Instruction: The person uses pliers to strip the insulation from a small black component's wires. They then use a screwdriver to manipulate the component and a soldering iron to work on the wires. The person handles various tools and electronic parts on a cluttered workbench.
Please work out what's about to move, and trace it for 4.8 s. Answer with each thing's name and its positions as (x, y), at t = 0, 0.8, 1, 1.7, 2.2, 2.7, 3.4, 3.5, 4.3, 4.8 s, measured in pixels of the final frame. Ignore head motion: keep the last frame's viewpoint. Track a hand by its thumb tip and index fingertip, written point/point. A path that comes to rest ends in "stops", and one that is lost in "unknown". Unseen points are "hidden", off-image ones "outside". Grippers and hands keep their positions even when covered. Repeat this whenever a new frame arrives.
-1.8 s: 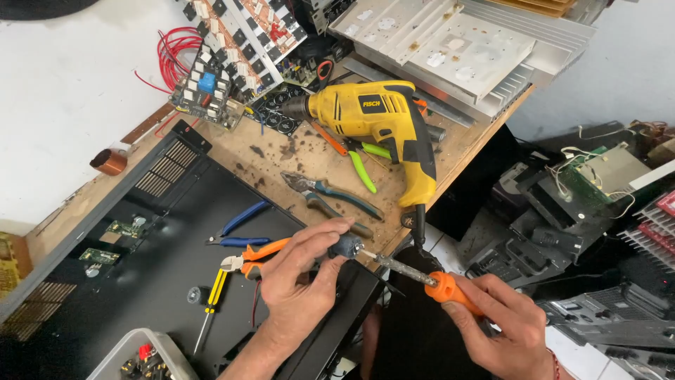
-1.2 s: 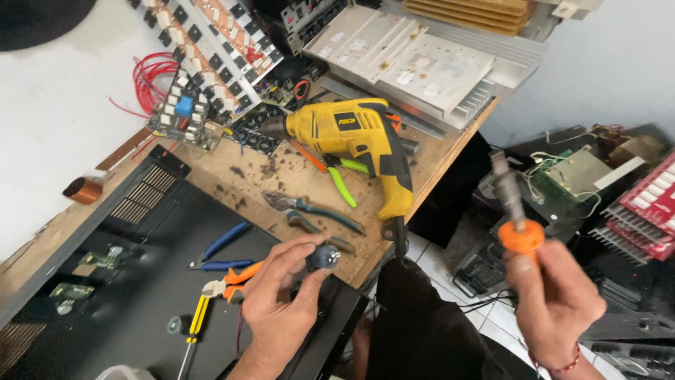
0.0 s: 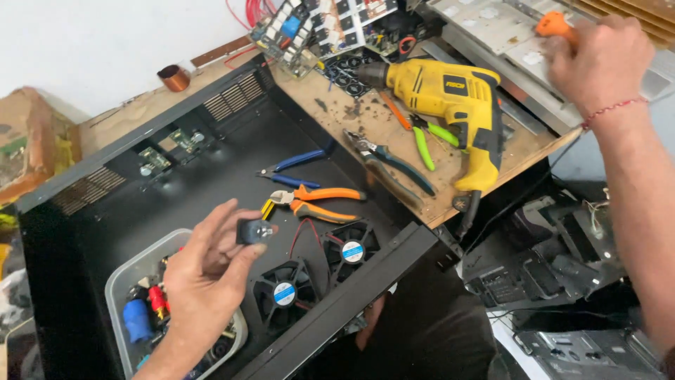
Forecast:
orange-handled soldering iron: (556, 26) hidden hidden hidden (541, 25) stops
small black round connector: (254, 231) (177, 240) (162, 235) (205, 247) (226, 249) (226, 250) (223, 240) (234, 237) (283, 223) (261, 199)
blue-handled flush cutters: (290, 171) (279, 173) (287, 169) (309, 220) (334, 222) (334, 218) (328, 214) (304, 226) (370, 204) (364, 208)
left hand: (259, 249)/(235, 206) (185, 243)/(165, 214) (171, 237)/(148, 206) (211, 251)/(195, 219) (249, 262)/(211, 230) (249, 253)/(209, 222) (223, 261)/(226, 248) (233, 259)/(246, 252) (272, 237)/(279, 211) (265, 210)/(267, 188)
right hand: (563, 34)/(580, 63) (296, 177)/(290, 161) (297, 172)/(304, 160) (300, 252)/(317, 219) (319, 245)/(340, 224) (322, 239)/(344, 223) (311, 233)/(312, 235) (294, 247)/(286, 247) (352, 216)/(364, 215) (345, 219)/(362, 221)

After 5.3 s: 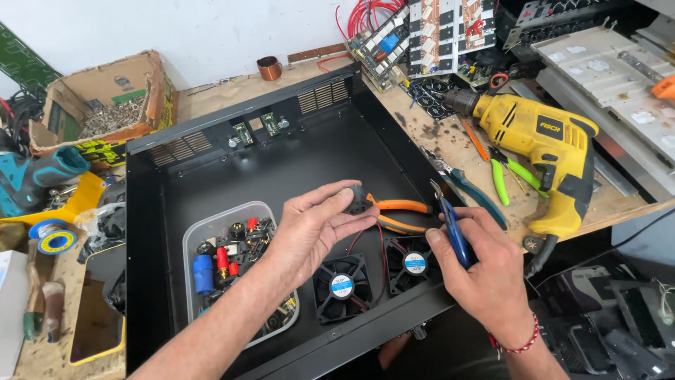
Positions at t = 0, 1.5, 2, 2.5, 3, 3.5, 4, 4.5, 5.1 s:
small black round connector: (358, 198) (383, 235) (381, 238) (388, 246) (388, 249) (389, 249) (387, 248) stops
blue-handled flush cutters: (451, 225) (452, 233) (453, 244) (456, 271) (443, 278) (440, 276) (450, 263) (459, 253) (445, 266)
left hand: (350, 196)/(362, 184) (382, 244)/(393, 202) (375, 238)/(397, 206) (369, 236)/(391, 228) (382, 261)/(382, 244) (384, 255)/(385, 248) (391, 256)/(397, 246) (384, 250)/(393, 219) (385, 246)/(391, 213)
right hand: (432, 233)/(442, 237) (432, 238)/(446, 240) (430, 251)/(453, 253) (438, 282)/(466, 272) (427, 287)/(461, 281) (437, 280)/(458, 283) (457, 258)/(488, 282) (455, 259)/(474, 251) (422, 281)/(448, 262)

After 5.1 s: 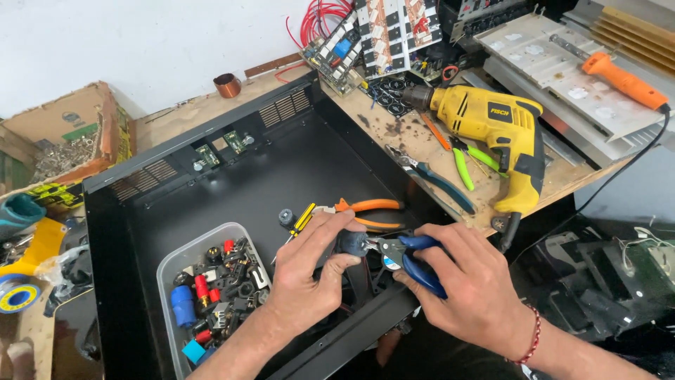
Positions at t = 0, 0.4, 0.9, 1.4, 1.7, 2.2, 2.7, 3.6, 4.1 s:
small black round connector: (352, 244) (353, 245) (360, 248) (358, 248) (360, 250) (362, 252) (352, 241) (362, 261) (369, 256)
blue-handled flush cutters: (415, 256) (414, 259) (423, 255) (418, 261) (416, 263) (432, 262) (437, 265) (412, 304) (414, 303)
left hand: (352, 247)/(354, 214) (352, 248)/(354, 217) (359, 250)/(357, 219) (358, 252)/(356, 221) (355, 247)/(361, 224) (362, 257)/(362, 223) (351, 245)/(350, 213) (333, 254)/(374, 234) (383, 265)/(372, 223)
right hand: (396, 275)/(417, 252) (397, 275)/(423, 257) (400, 267)/(430, 253) (399, 275)/(424, 258) (401, 278)/(425, 261) (418, 283)/(445, 283) (438, 290)/(396, 281) (427, 295)/(441, 336) (427, 291)/(445, 335)

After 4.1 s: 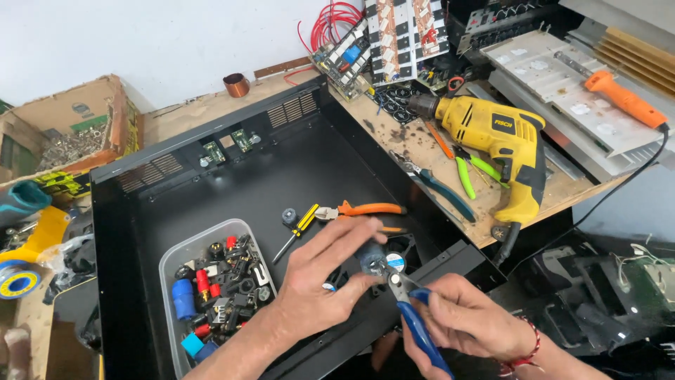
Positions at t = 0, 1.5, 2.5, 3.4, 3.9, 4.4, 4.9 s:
small black round connector: (372, 259) (357, 235) (357, 237) (358, 248) (364, 251) (363, 242) (364, 245)
blue-handled flush cutters: (415, 307) (402, 241) (405, 246) (414, 260) (425, 256) (417, 256) (425, 244)
left hand: (386, 268)/(378, 226) (365, 246)/(353, 210) (361, 240)/(356, 216) (341, 240)/(361, 228) (356, 246)/(366, 232) (363, 242)/(361, 227) (355, 242)/(365, 225)
right hand: (428, 295)/(444, 340) (390, 257)/(406, 207) (392, 257)/(410, 206) (403, 277)/(403, 242) (415, 272)/(399, 254) (402, 271)/(419, 218) (445, 236)/(451, 239)

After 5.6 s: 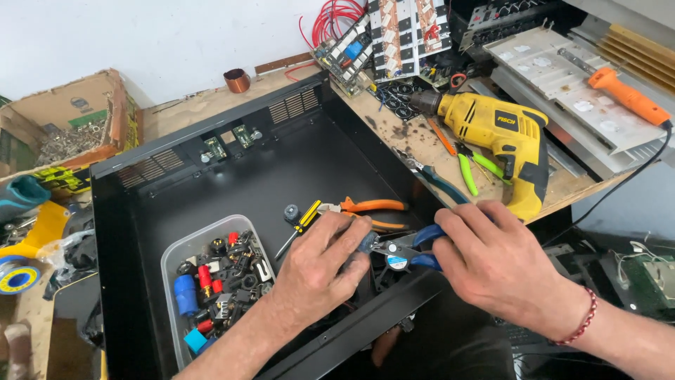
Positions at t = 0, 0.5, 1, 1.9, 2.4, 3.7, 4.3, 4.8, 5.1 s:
small black round connector: (368, 242) (363, 235) (355, 238) (365, 244) (363, 242) (392, 257) (374, 243) (376, 247) (367, 236)
blue-handled flush cutters: (422, 248) (419, 248) (410, 244) (422, 257) (420, 259) (453, 262) (428, 262) (421, 274) (443, 249)
left hand: (353, 239)/(366, 222) (373, 242)/(351, 224) (366, 241)/(336, 257) (358, 236)/(353, 217) (360, 240)/(350, 218) (402, 270)/(408, 243) (384, 253)/(377, 227) (384, 253)/(390, 253) (366, 238)/(375, 220)
right hand: (434, 239)/(455, 252) (425, 240)/(450, 253) (418, 235)/(437, 249) (405, 272)/(428, 255) (403, 271)/(427, 257) (439, 280)/(469, 270) (446, 263)/(464, 277) (441, 276)/(455, 273) (459, 266)/(468, 248)

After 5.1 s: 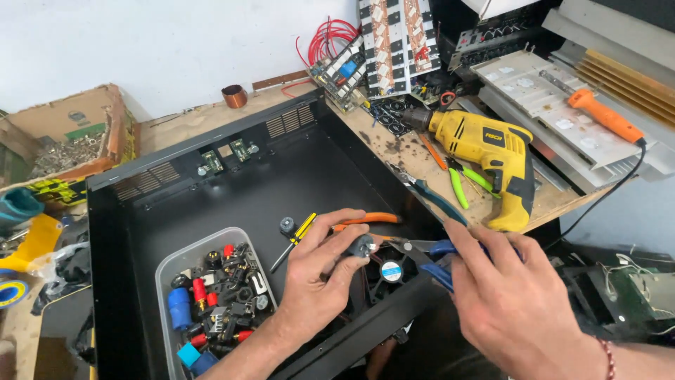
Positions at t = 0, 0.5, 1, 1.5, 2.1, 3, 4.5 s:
small black round connector: (362, 246) (340, 228) (318, 247) stops
blue-handled flush cutters: (435, 259) (448, 245) (434, 209) (333, 192) stops
orange-handled pliers: (356, 222) (356, 222) (356, 222) (356, 222) (326, 225) (328, 164) (321, 155)
yellow and black screwdriver: (297, 236) (297, 236) (297, 236) (297, 236) (275, 221) (280, 198) (265, 163)
small black round connector: (288, 226) (288, 226) (288, 226) (281, 223) (274, 219) hidden hidden
left hand: (360, 248)/(369, 231) (347, 238)/(349, 223) (314, 260)/(319, 238) (284, 240)/(296, 229) (285, 234)/(280, 213) (293, 213)/(295, 201) (306, 179)/(289, 210)
right hand: (450, 274)/(458, 257) (436, 266)/(453, 247) (421, 223)/(437, 208) (338, 211)/(358, 200) (339, 220)/(355, 205) (339, 173)/(347, 160) (338, 176)/(349, 154)

